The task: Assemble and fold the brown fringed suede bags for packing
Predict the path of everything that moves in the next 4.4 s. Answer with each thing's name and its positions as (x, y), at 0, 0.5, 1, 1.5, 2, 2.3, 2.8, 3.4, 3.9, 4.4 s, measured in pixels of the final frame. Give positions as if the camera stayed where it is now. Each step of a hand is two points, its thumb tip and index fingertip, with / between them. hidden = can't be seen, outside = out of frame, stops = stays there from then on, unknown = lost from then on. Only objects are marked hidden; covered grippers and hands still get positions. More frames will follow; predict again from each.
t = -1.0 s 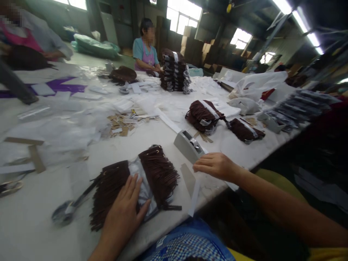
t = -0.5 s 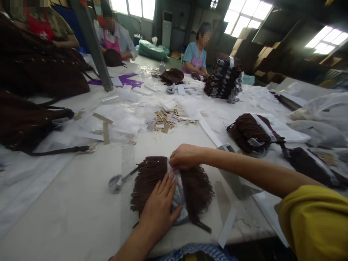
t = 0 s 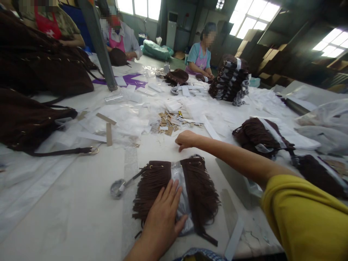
left hand: (182, 213)/(183, 187) (183, 224)/(190, 203) (198, 226)/(203, 205) (192, 220)/(199, 200) (190, 219)/(198, 200) (190, 218)/(198, 200) (190, 219)/(198, 200) (191, 220)/(197, 200) stops
right hand: (179, 151)/(180, 147) (206, 207)/(200, 198) (210, 205)/(203, 197) (215, 187)/(209, 183) (212, 170)/(213, 170) (199, 173)/(197, 168) (205, 194)/(199, 187) (218, 198)/(220, 196) (224, 204)/(223, 204) (198, 237)/(206, 228)

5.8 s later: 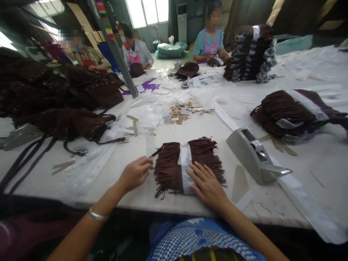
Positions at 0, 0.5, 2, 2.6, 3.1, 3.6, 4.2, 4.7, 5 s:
left hand: (151, 170)/(158, 171) (145, 164)/(148, 168) (152, 184)/(152, 184) (147, 183)/(150, 177) (151, 181)/(152, 175) (147, 172)/(147, 171) (159, 184)/(162, 184) (141, 181)/(143, 182) (163, 192)/(167, 187)

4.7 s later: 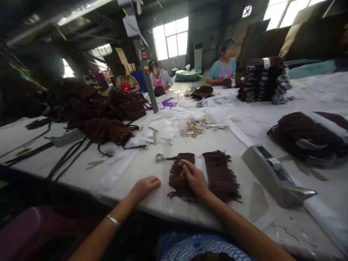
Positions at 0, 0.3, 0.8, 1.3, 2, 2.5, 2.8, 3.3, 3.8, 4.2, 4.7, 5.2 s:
left hand: (159, 184)/(160, 186) (179, 196)/(183, 193) (164, 184)/(167, 188) (166, 186)/(167, 186) (171, 180)/(171, 177) (173, 173)/(177, 167) (173, 174)/(176, 174) (177, 168)/(183, 168) (166, 165)/(169, 167) (180, 167)/(184, 165) (212, 194)/(215, 179) (245, 199)/(244, 198)
right hand: (184, 166)/(181, 161) (189, 163)/(186, 156) (191, 162)/(187, 156) (171, 190)/(170, 187) (174, 179)/(173, 182) (180, 178)/(174, 169) (191, 167)/(184, 161) (191, 166)/(184, 163) (189, 166)/(183, 165) (214, 184)/(207, 178) (234, 202)/(231, 197) (256, 199)/(253, 190)

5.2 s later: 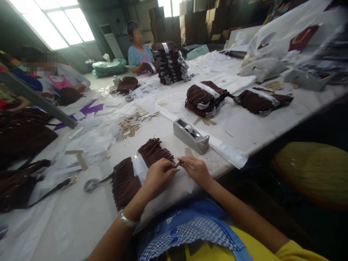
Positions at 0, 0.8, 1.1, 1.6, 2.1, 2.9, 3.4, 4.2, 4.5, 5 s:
left hand: (176, 169)/(177, 169) (169, 162)/(166, 164) (172, 166)/(169, 167) (171, 163)/(169, 165) (167, 161)/(165, 156) (160, 181)/(155, 165) stops
right hand: (181, 164)/(178, 159) (180, 167)/(182, 169) (175, 166)/(176, 164) (179, 165)/(181, 167) (181, 161)/(182, 160) (179, 158)/(179, 157) unknown

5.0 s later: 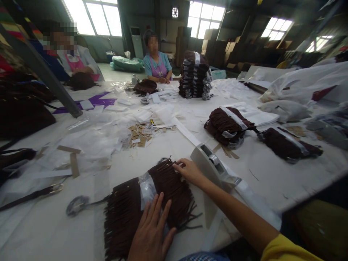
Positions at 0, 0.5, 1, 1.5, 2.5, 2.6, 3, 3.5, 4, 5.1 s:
left hand: (171, 225)/(171, 202) (169, 164)/(171, 163) (174, 163)/(172, 164) (170, 159)/(168, 162) (171, 164)/(169, 165) (171, 164)/(169, 166) (166, 158)/(164, 159) (167, 173)/(173, 170) (168, 196)/(167, 176) (164, 202)/(162, 182)
right hand: (174, 166)/(175, 165) (175, 164)/(174, 163) (175, 163)/(174, 163) (177, 162)/(177, 164) (174, 163)/(174, 164) (174, 163)/(173, 164) (175, 162)/(174, 163) (179, 177)/(173, 173) (177, 168)/(170, 166) (191, 179)/(183, 179)

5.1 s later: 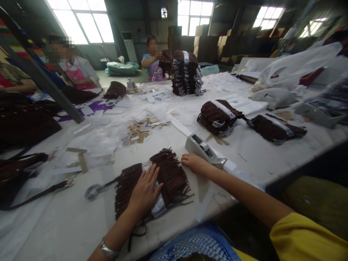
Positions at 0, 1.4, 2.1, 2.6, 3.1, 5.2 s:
brown fringed suede bag with white band: (152, 185) (152, 185) (152, 185) (152, 185) (151, 189) (221, 103)
left hand: (162, 185)/(159, 168) (176, 157)/(176, 155) (160, 179)/(162, 167) (159, 201)/(159, 183) (119, 231)/(125, 211) unknown
right hand: (185, 165)/(178, 166) (181, 167)/(182, 162) (178, 173)/(174, 171) (170, 166)/(164, 164) (173, 179)/(169, 179) (232, 104)/(231, 106)

